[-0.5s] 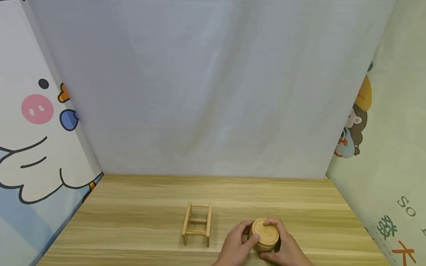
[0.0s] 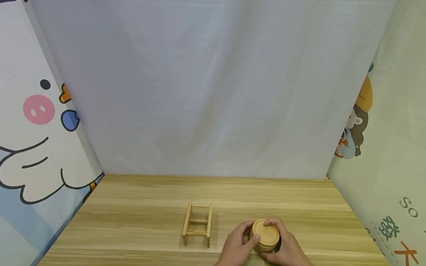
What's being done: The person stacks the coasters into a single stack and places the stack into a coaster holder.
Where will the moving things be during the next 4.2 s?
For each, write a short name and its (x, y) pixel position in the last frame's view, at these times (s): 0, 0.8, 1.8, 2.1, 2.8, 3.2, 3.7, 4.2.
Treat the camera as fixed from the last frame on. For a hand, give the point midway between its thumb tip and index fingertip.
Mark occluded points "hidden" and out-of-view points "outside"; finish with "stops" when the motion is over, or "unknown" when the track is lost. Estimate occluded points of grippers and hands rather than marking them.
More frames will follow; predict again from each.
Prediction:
stack of round wooden coasters: (266, 235) (265, 235) (263, 234) (261, 233) (257, 227) (261, 225) (263, 226) (264, 228)
left hand: (254, 221) (254, 221) (252, 217) (249, 217) (243, 211) (244, 211) (246, 213) (249, 217)
right hand: (255, 232) (255, 232) (252, 232) (250, 231) (251, 220) stops

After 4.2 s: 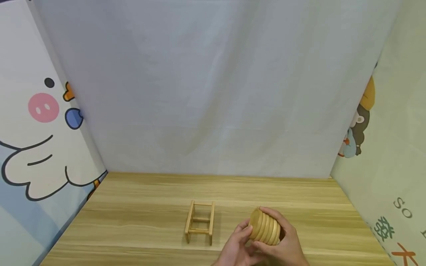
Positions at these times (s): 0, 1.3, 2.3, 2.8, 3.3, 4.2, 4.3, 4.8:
stack of round wooden coasters: (265, 227) (263, 230) (239, 215) (223, 209) (208, 207) (201, 210) stops
left hand: (251, 215) (249, 214) (227, 201) (210, 193) (196, 191) (190, 193) stops
right hand: (251, 218) (247, 220) (226, 208) (210, 204) (196, 203) (189, 204) stops

